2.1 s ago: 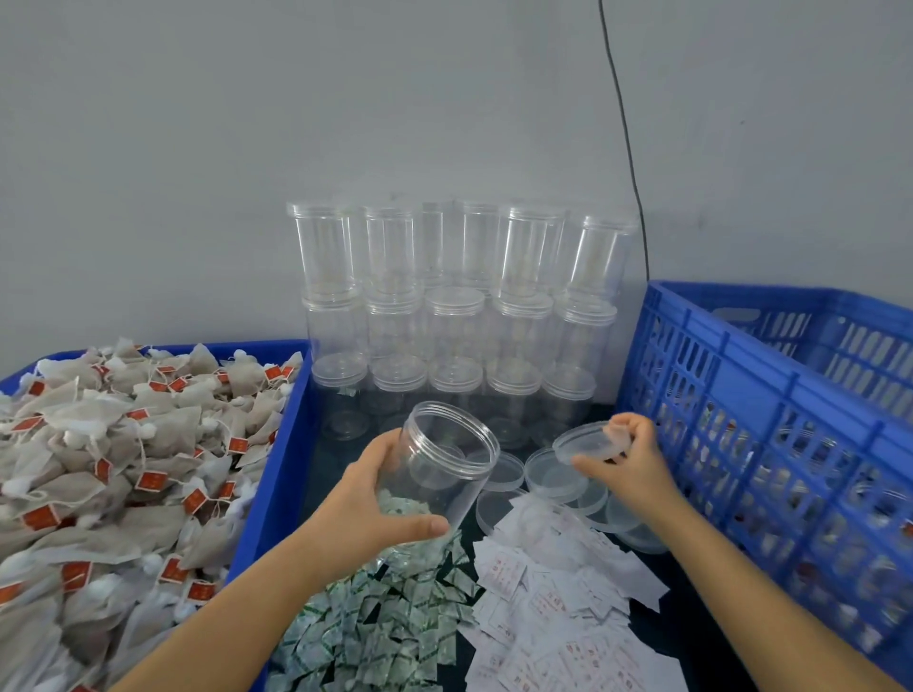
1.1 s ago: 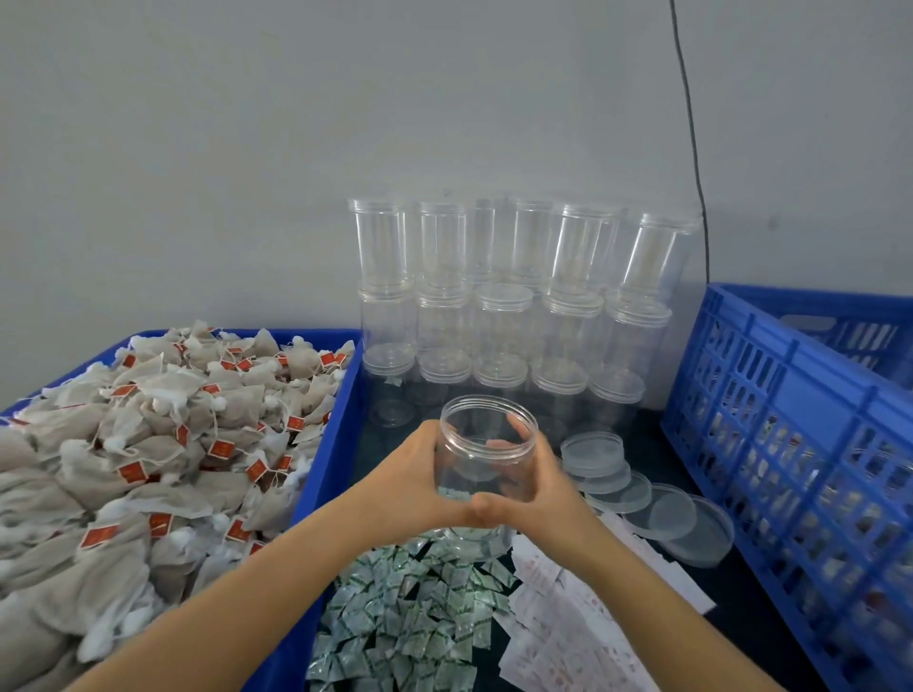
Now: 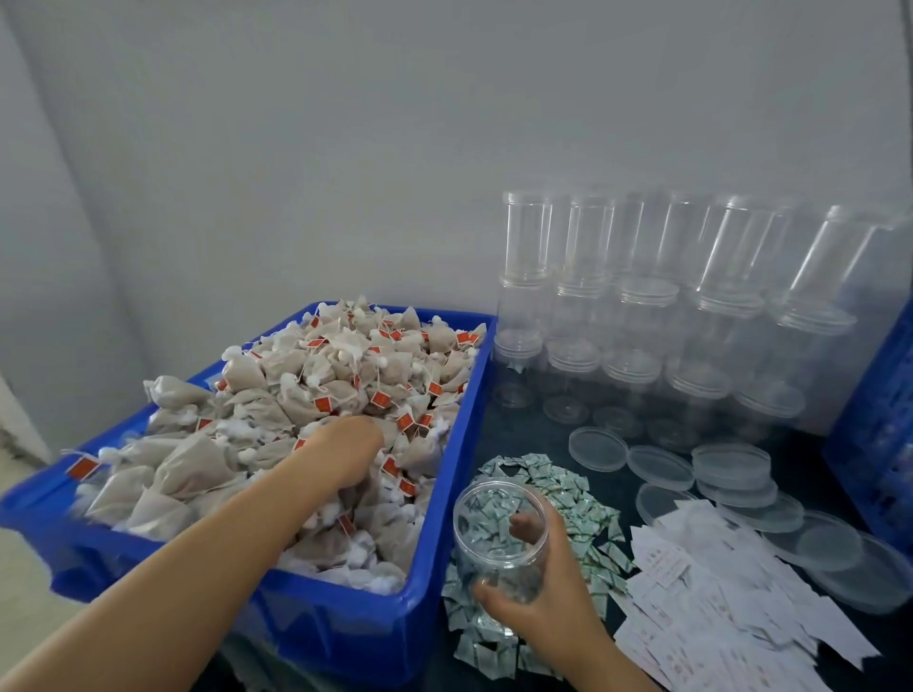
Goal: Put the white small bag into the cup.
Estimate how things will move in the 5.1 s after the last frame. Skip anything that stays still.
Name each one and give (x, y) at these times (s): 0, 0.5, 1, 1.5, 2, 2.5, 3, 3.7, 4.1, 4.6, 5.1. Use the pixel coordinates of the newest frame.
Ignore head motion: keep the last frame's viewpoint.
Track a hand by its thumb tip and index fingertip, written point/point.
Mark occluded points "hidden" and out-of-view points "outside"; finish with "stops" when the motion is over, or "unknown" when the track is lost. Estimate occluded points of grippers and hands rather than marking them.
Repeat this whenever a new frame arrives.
white tea bag with red tag: hidden (378, 450) (486, 463) (513, 531) (509, 577) (509, 578) (510, 580) stops
white tea bag with red tag: hidden hidden hidden hidden hidden hidden hidden (442, 413) (509, 473) (519, 535) (519, 567)
left hand: (352, 452)/(357, 450) (386, 444)/(380, 433) (498, 463)/(494, 455) (524, 520)/(517, 511) (520, 482)/(517, 466) (418, 453)/(432, 420) (434, 457)/(440, 448) (457, 415)/(444, 406) (525, 475)/(522, 454) (515, 519)/(529, 506) (518, 481)/(513, 478)

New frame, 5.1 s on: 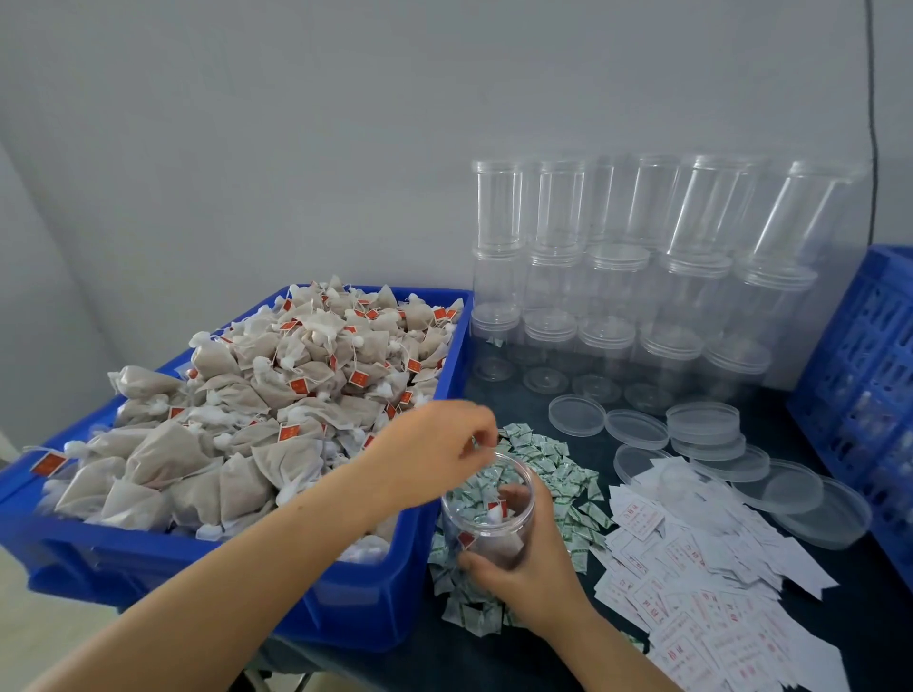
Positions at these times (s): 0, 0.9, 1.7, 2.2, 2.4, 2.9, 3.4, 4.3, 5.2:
white tea bag with red tag: hidden hidden (399, 455) (448, 408) (494, 453) (485, 503) (486, 529) stops
left hand: (496, 446)/(491, 445) (395, 509)/(403, 495) (402, 447)/(401, 455) (444, 385)/(448, 377) (491, 429)/(499, 422) (475, 460)/(492, 473) (498, 454)/(506, 462) (385, 512)/(392, 469) (406, 437)/(406, 418)

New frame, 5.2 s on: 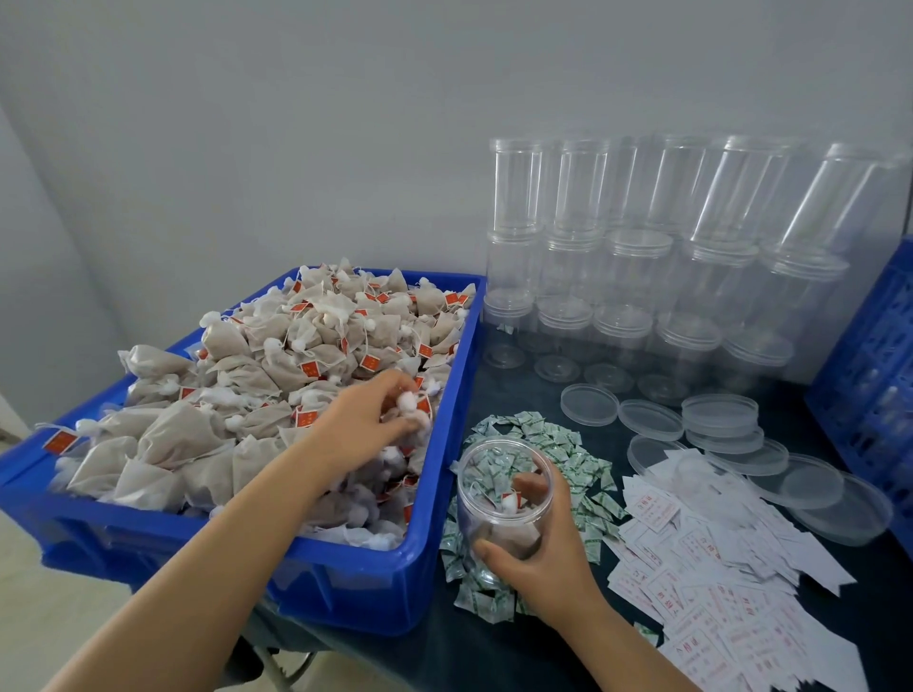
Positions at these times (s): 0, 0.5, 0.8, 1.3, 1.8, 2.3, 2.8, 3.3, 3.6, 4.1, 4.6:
clear plastic cup: (502, 508) (502, 510) (503, 513) (504, 514) (502, 509) (503, 508) (502, 508) (502, 509) (501, 508) (501, 505) (521, 503)
white tea bag with red tag: (411, 418) (496, 412) (514, 477) (504, 503) (498, 506) (498, 506) (498, 506) (498, 505) (499, 505) (498, 505) hidden
white tea bag with red tag: hidden hidden hidden hidden hidden hidden hidden hidden (402, 386) (460, 399) (531, 468)
left hand: (420, 423)/(420, 403) (495, 412)/(504, 391) (510, 462)/(528, 455) (487, 462)/(529, 477) (406, 386)/(425, 385) (380, 458)/(387, 431) (361, 445)/(372, 434) (386, 421)/(384, 415) (410, 397)/(400, 399) (456, 384)/(468, 373) (546, 459)/(550, 445)
right hand: (467, 554)/(522, 449) (470, 552)/(524, 452) (467, 550)/(517, 450) (466, 546)/(518, 447) (468, 556)/(522, 453) (470, 552)/(524, 454) (468, 555)/(525, 453) (469, 553)/(520, 450) (470, 555)/(524, 451) (468, 556)/(521, 451) (487, 547)/(532, 434)

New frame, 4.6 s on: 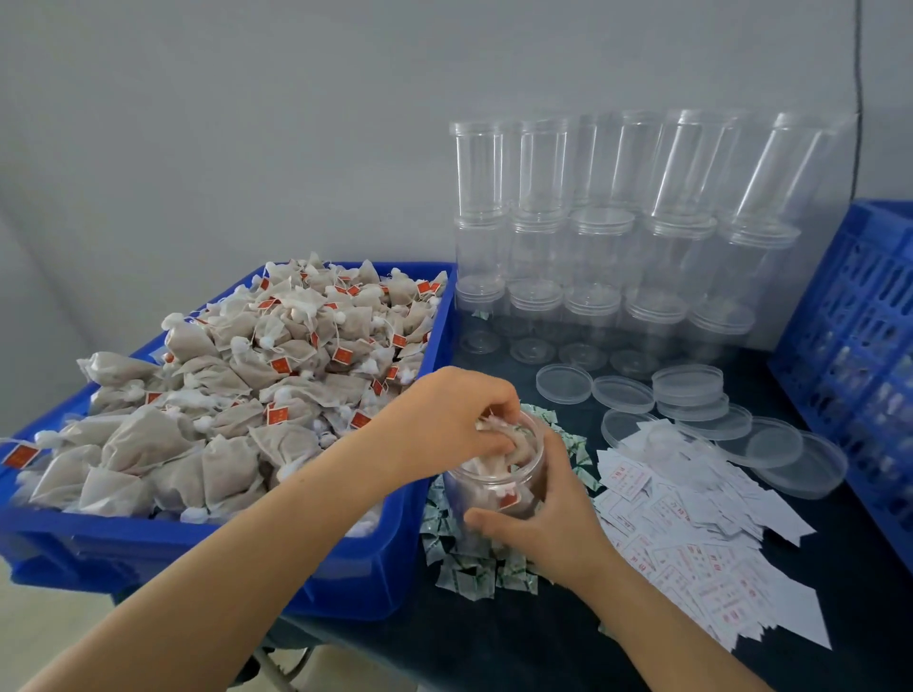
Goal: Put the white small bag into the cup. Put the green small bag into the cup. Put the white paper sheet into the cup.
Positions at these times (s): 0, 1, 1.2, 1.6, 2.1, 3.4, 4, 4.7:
clear plastic cup: (492, 481) (627, 516) (633, 520) (648, 523) (665, 532) (802, 562) (824, 571) (800, 565)
white tea bag with red tag: (501, 447) (641, 502) (647, 509) (664, 512) (682, 518) (824, 552) (848, 564) (824, 556)
small green packet: hidden hidden hidden hidden (658, 461) (777, 535) (799, 543) (778, 535)
white paper slip with red print: hidden hidden hidden hidden hidden hidden (670, 598) (698, 471)
left hand: (514, 437)/(518, 423) (531, 492)/(522, 471) (523, 501)/(513, 486) (510, 482)/(516, 457) (682, 435)/(667, 437) (688, 566)/(665, 530) (680, 635)/(679, 567) (689, 462)/(705, 457)
right hand: (461, 526)/(500, 413) (595, 570)/(641, 458) (601, 575)/(651, 461) (609, 576)/(667, 464) (625, 579)/(685, 470) (757, 614)/(823, 500) (781, 622)/(857, 515) (750, 605)/(827, 503)

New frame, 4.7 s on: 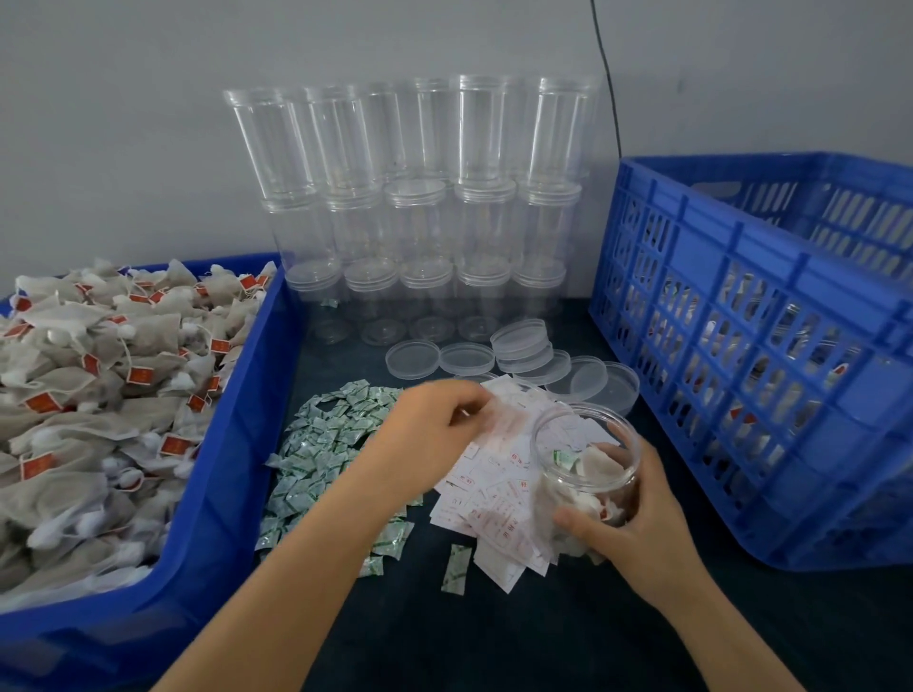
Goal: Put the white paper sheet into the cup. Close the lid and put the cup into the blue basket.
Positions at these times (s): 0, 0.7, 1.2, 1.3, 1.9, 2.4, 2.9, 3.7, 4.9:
clear plastic cup: (583, 481) (552, 489) (551, 486) (549, 480) (570, 422) (714, 228) outside (871, 278) hidden
white paper slip with red print: (501, 419) (551, 463) (552, 469) (551, 466) (576, 410) hidden hidden hidden hidden
left hand: (492, 413)/(506, 405) (543, 427)/(551, 427) (565, 438)/(536, 378) (546, 520)/(492, 404) (597, 490)/(564, 409) (701, 364)/(619, 245) (663, 363)/(643, 310) (640, 345)/(637, 317) (524, 349)/(515, 321)
right hand: (548, 527)/(601, 422) (511, 530)/(556, 425) (506, 531)/(555, 427) (514, 536)/(558, 428) (546, 454)/(593, 320) (710, 223)/(669, 153) outside (851, 270)/(870, 218) (680, 22)/(660, 8)

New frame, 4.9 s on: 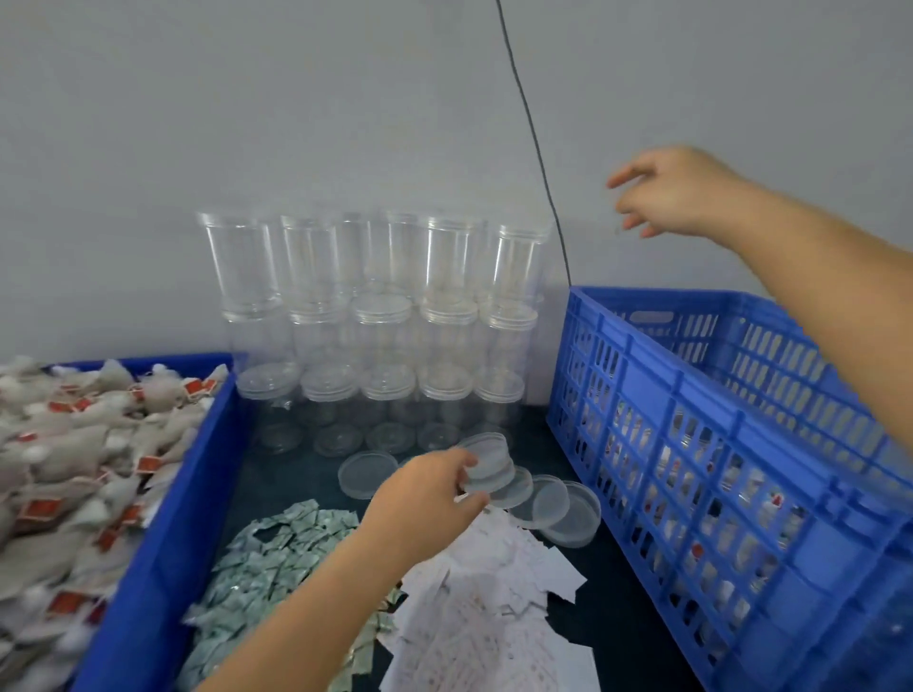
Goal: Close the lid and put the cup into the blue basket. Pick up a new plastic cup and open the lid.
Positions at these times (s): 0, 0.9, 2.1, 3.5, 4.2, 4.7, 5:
clear plastic cup: (314, 263) (307, 266) (299, 471) (330, 493) (341, 511) (313, 472) (254, 444)
clear plastic lid: (310, 221) (306, 220) (360, 462) (387, 487) (387, 506) (414, 434) (362, 453)
left hand: (489, 485)/(479, 451) (277, 452)/(275, 416) (338, 550)/(322, 432) (314, 532)/(336, 449) (339, 604)/(349, 471) (344, 524)/(303, 430) (275, 447)/(222, 400)
right hand: (620, 205)/(603, 191) (265, 228)/(315, 217) (322, 444)/(325, 462) (402, 414)/(387, 484) (384, 568)/(352, 457) (391, 481)/(407, 394) (330, 477)/(370, 412)

